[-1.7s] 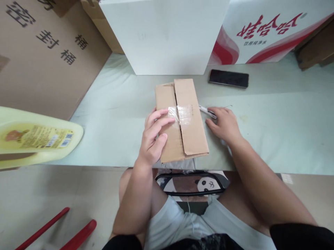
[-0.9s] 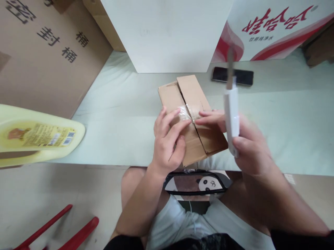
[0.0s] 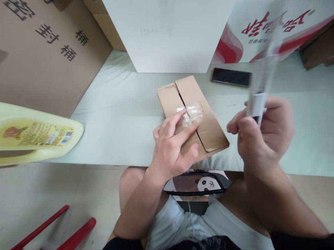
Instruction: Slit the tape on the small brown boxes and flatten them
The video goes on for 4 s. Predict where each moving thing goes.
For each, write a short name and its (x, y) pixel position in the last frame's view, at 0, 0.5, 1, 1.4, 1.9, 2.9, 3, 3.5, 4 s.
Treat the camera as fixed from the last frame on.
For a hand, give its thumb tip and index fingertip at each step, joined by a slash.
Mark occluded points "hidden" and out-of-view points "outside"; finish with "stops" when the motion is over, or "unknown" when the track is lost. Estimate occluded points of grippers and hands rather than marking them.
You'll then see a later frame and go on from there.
white utility knife: (229, 115) (235, 122) (221, 121) (223, 122) (219, 121) (223, 123) (228, 124) stops
left hand: (196, 144)/(199, 125) (195, 142)/(199, 124) (194, 142)/(199, 124) (194, 141)/(199, 124) (194, 141)/(198, 124) (193, 141)/(198, 125) (193, 141)/(198, 124) (196, 141)/(198, 125) (192, 141)/(201, 131)

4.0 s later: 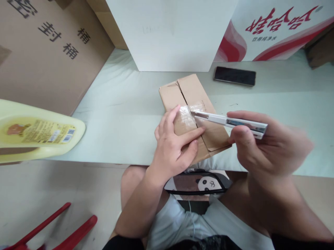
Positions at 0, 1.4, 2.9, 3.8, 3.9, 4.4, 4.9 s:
small brown cardboard box: (194, 118) (194, 119) (194, 119) (168, 113) (164, 111) (184, 109) (194, 107)
white utility knife: (230, 122) (237, 128) (268, 83) (208, 106) (207, 106) hidden hidden
left hand: (194, 140)/(203, 130) (193, 139)/(203, 129) (193, 139)/(202, 130) (163, 132)/(151, 124) (153, 124)/(144, 119) (156, 117)/(152, 116) (168, 119)/(161, 115)
right hand: (227, 126)/(226, 118) (238, 126)/(227, 125) (258, 102)/(250, 89) (209, 118)/(205, 114) (209, 118)/(205, 116) (222, 120)/(207, 111) (216, 123)/(215, 108)

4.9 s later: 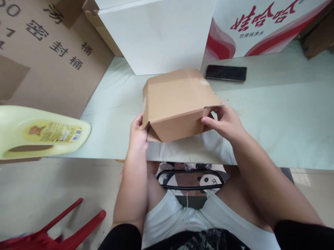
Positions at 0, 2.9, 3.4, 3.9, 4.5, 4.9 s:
small brown cardboard box: (180, 106) hidden (177, 120) (171, 114) (173, 99) (163, 86)

